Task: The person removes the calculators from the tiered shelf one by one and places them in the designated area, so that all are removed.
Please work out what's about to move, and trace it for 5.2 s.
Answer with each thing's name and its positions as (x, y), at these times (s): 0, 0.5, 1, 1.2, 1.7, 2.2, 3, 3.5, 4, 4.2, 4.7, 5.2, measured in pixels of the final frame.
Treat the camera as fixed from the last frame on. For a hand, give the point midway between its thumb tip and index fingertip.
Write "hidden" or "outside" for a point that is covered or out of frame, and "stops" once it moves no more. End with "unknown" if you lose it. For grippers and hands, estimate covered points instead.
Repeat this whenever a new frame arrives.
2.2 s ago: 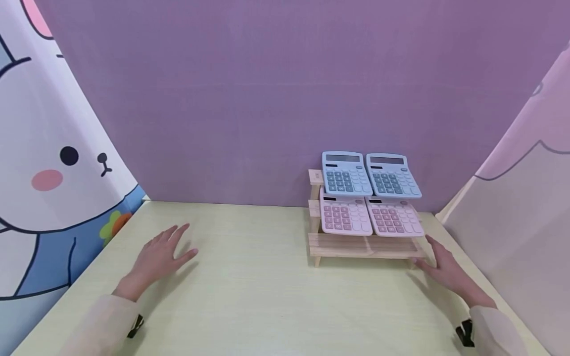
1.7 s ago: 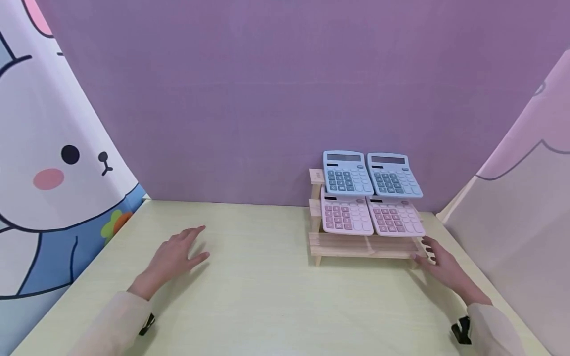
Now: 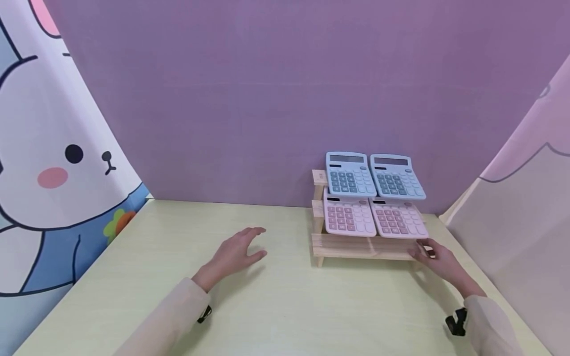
left hand: (264, 242) (283, 241) (299, 235) (304, 234) (312, 237) (316, 240) stops

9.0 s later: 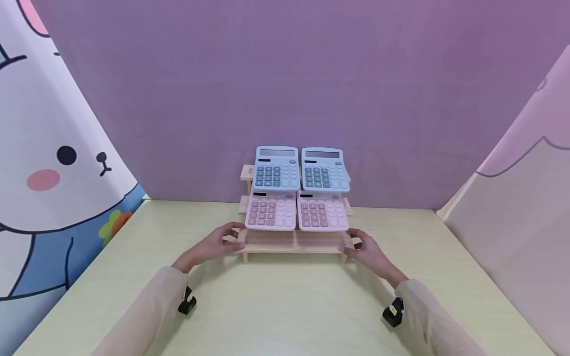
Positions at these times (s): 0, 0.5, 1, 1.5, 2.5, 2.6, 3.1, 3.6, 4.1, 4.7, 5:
right hand: (341, 239) (341, 239) (342, 239) (352, 234) (363, 201) (363, 199) (359, 190) (349, 187) (345, 186) stops

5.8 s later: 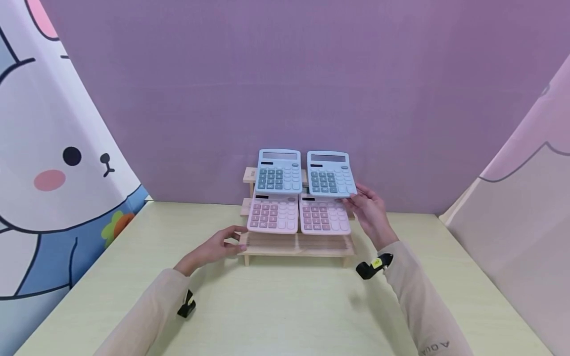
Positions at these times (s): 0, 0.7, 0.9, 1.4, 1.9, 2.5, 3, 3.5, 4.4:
blue calculator: (331, 174) (351, 177) (358, 178) (373, 182) (382, 189) (380, 206) (377, 215) (377, 220) (375, 225)
right hand: (351, 190) (370, 194) (378, 195) (394, 200) (402, 207) (399, 222) (396, 229) (397, 233) (396, 238)

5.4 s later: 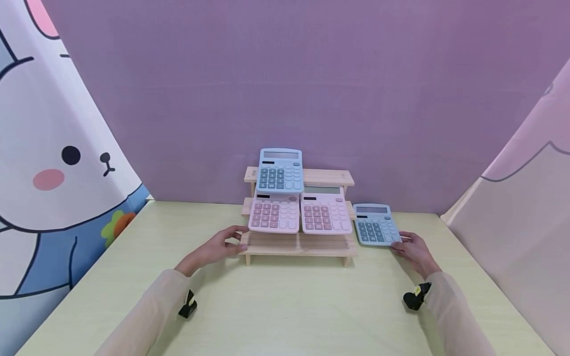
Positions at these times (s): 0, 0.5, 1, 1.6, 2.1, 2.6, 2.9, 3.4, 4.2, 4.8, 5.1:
right hand: (395, 240) (395, 240) (394, 240) (395, 240) (398, 239) (398, 232) (392, 228) (378, 221) (358, 202) (338, 195) (324, 194)

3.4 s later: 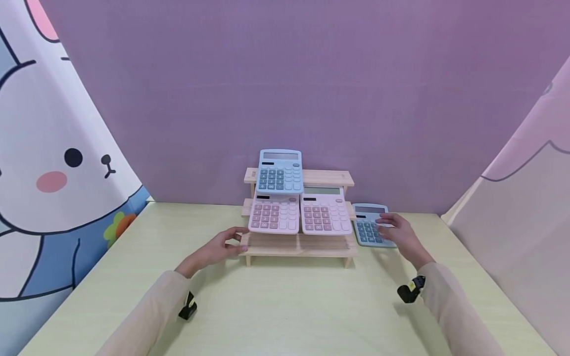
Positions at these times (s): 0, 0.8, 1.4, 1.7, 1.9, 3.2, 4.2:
right hand: (378, 221) (357, 203) (338, 195) (324, 195) (317, 194) (299, 186) (299, 185)

